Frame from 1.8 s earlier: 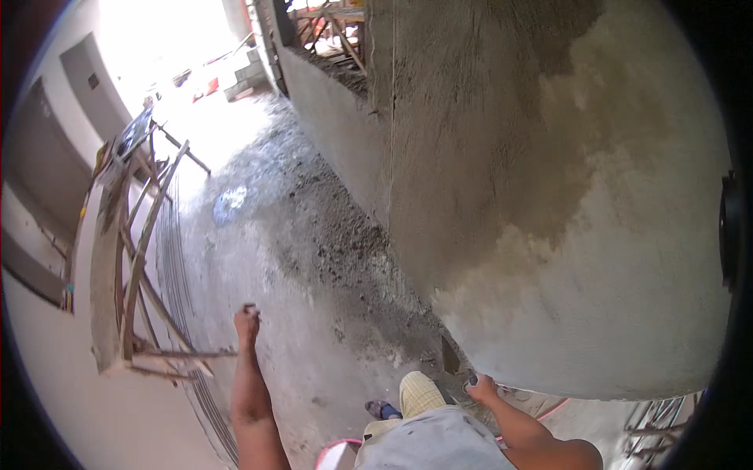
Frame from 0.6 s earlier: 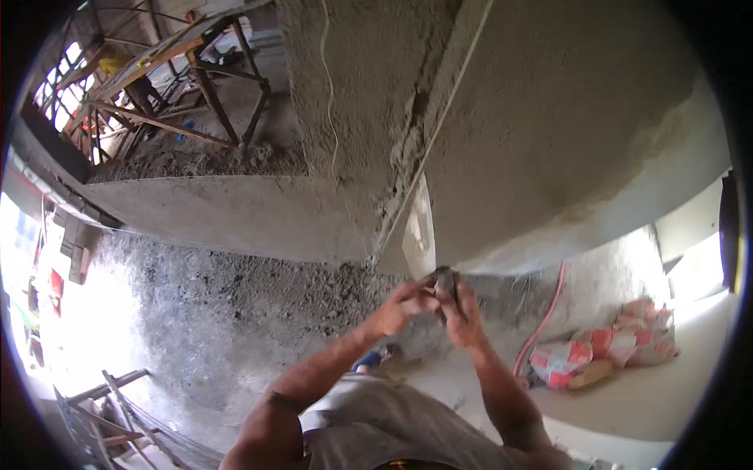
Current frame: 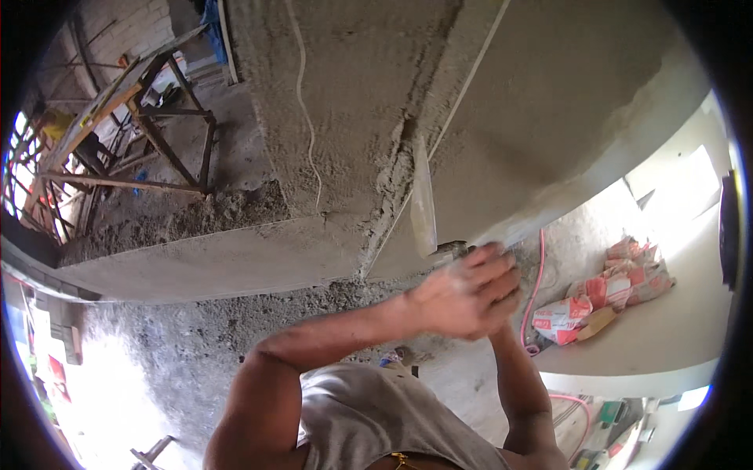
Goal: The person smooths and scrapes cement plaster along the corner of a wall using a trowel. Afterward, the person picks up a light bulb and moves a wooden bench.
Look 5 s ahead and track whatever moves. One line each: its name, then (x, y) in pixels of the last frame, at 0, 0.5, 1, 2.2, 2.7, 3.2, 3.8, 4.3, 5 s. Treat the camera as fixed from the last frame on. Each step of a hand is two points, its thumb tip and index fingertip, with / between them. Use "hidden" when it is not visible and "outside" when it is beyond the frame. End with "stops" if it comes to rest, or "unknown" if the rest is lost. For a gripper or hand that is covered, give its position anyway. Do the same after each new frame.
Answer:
pointed metal trowel: (426, 226) (446, 191) (421, 254) (402, 231) (400, 240) (363, 320) (315, 230) hidden (328, 190)
left hand: (501, 314)/(508, 290) (511, 277)/(496, 236) (492, 325)/(478, 294) (477, 298)/(458, 274) (464, 296)/(451, 276) (409, 343)/(407, 334) (340, 297)/(334, 287) outside (317, 237)/(299, 225)
right hand: (454, 289)/(465, 257) (463, 264)/(478, 229) (438, 318)/(449, 284) (430, 296)/(442, 261) (427, 294)/(436, 269) (390, 345)/(385, 336) (373, 324)/(365, 301) (398, 314)/(395, 307) (434, 338)/(431, 334)

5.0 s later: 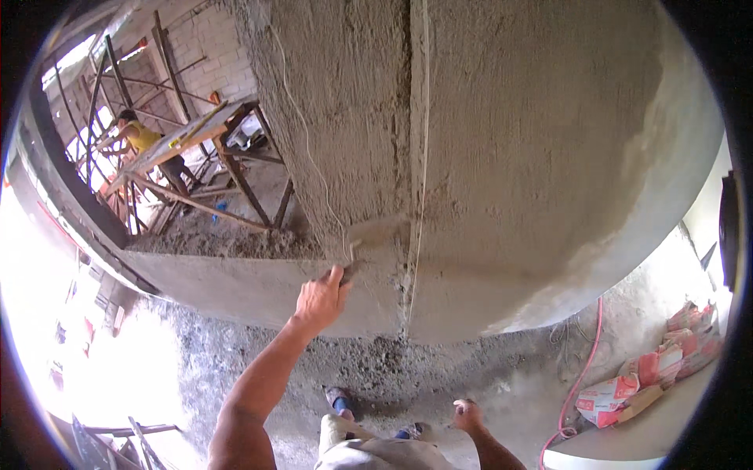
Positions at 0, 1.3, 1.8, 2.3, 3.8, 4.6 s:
pointed metal trowel: (362, 241) (369, 274) (347, 310) (414, 376) (379, 300) hidden
loose white string: (306, 132) (306, 132) (306, 132) (306, 132) (306, 132) (331, 47)
left hand: (346, 277)/(334, 265) (353, 308)/(347, 295) (337, 352)/(332, 343) (393, 406)/(395, 393) (307, 404)/(305, 401) (365, 268)/(364, 280)
right hand: (459, 405)/(457, 401) (448, 435)/(444, 432) (421, 410)/(419, 406) (419, 387)/(412, 385) (368, 329)/(366, 333) (407, 384)/(411, 377)

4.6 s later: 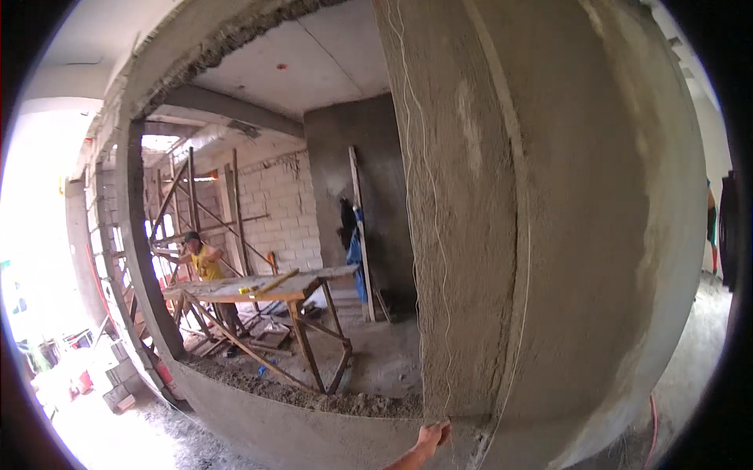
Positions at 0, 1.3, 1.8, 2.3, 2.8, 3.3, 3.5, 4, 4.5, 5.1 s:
pointed metal trowel: hidden outside outside (368, 452) outside (462, 464) (471, 464) (503, 405) (497, 443) (492, 448)
loose white string: (441, 247) (345, 412) (265, 370) (349, 353) (352, 374) (375, 386) stops
left hand: (447, 417)/(446, 426) (277, 413)/(288, 409) (190, 363)/(182, 358) (300, 345)/(304, 336) (370, 359)/(377, 358) (314, 390)/(315, 382) (378, 467)/(381, 464) outside outside outside
right hand: outside outside outside (392, 464)/(394, 454) outside outside outside (478, 437)/(484, 442) (478, 462)/(482, 464) (468, 466)/(476, 466)

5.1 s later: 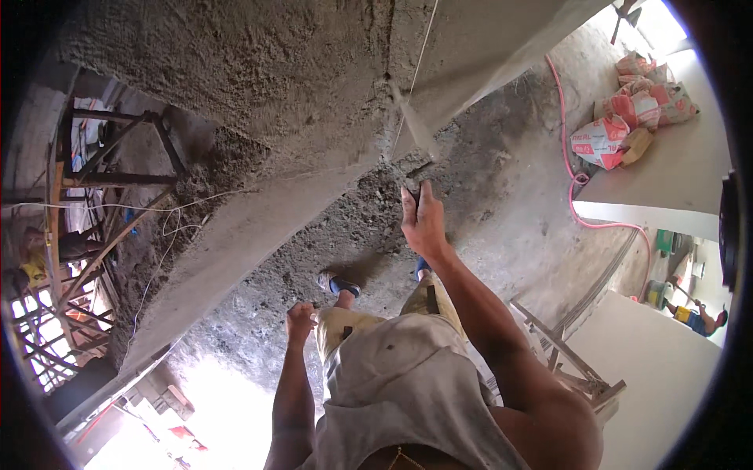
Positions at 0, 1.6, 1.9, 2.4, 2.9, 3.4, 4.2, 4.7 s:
pointed metal trowel: (420, 141) (266, 130) (318, 133) (352, 160) (348, 200) (382, 192) (565, 83) hidden
left hand: (310, 303)/(313, 304) (298, 317)/(299, 314) (286, 315)/(287, 312) (290, 312)/(288, 310) (313, 291)/(317, 287) (374, 268)/(382, 265) (648, 214)/(666, 168) unknown
right hand: (406, 186)/(416, 179) (303, 187)/(299, 179) (319, 167)/(296, 172) (334, 174)/(316, 185) (356, 231)/(358, 235) (409, 224)/(416, 214) (605, 154)/(589, 130) (666, 58)/(645, 35)

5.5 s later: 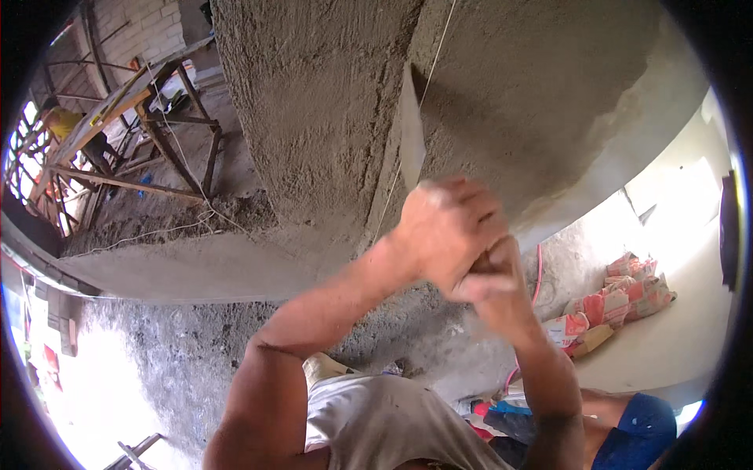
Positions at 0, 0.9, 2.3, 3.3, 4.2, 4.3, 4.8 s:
pointed metal trowel: (414, 153) (380, 316) (416, 203) (466, 138) (453, 101) (451, 125) (419, 145)
left hand: (509, 281)/(491, 222) (420, 343)/(410, 328) (508, 337)/(500, 261) (536, 293)/(523, 221) (545, 272)/(535, 189) (528, 283)/(527, 206) (504, 266)/(496, 206)
right hand: (455, 261)/(457, 265) (394, 349)/(389, 342) (483, 301)/(471, 265) (495, 270)/(502, 216) (497, 244)/(501, 197) (486, 249)/(488, 215) (464, 246)/(465, 240)

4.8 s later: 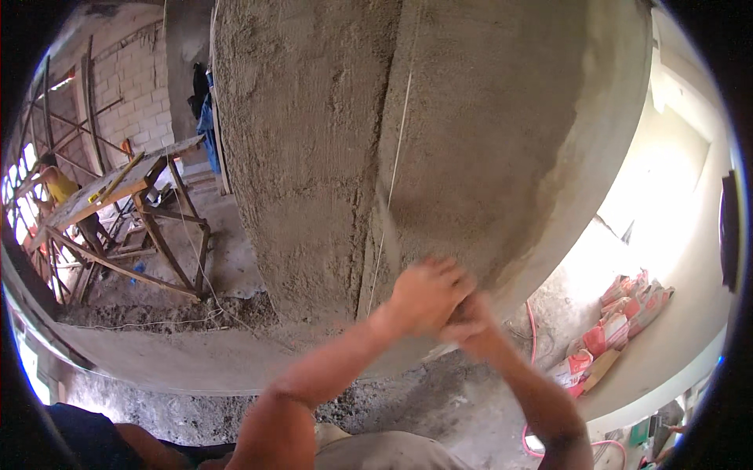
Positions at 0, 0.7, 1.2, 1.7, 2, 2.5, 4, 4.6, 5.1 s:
pointed metal trowel: (393, 247) (380, 307) (388, 292) (387, 281) (371, 394) (376, 366) (379, 338) (380, 363) (386, 359)
left hand: (476, 330)/(463, 284) (451, 369)/(440, 334) (460, 368)/(448, 333) (458, 358)/(447, 321) (413, 417)/(406, 408) (432, 394)/(418, 378) (435, 376)/(424, 360) (427, 385)/(416, 374) (434, 386)/(422, 376)
right hand: (441, 322)/(442, 317) (421, 366)/(423, 355) (423, 369)/(421, 348) (425, 346)/(426, 324) (397, 418)/(395, 415) (412, 396)/(412, 392) (409, 376)/(407, 371) (415, 396)/(411, 385) (416, 394)/(415, 381)

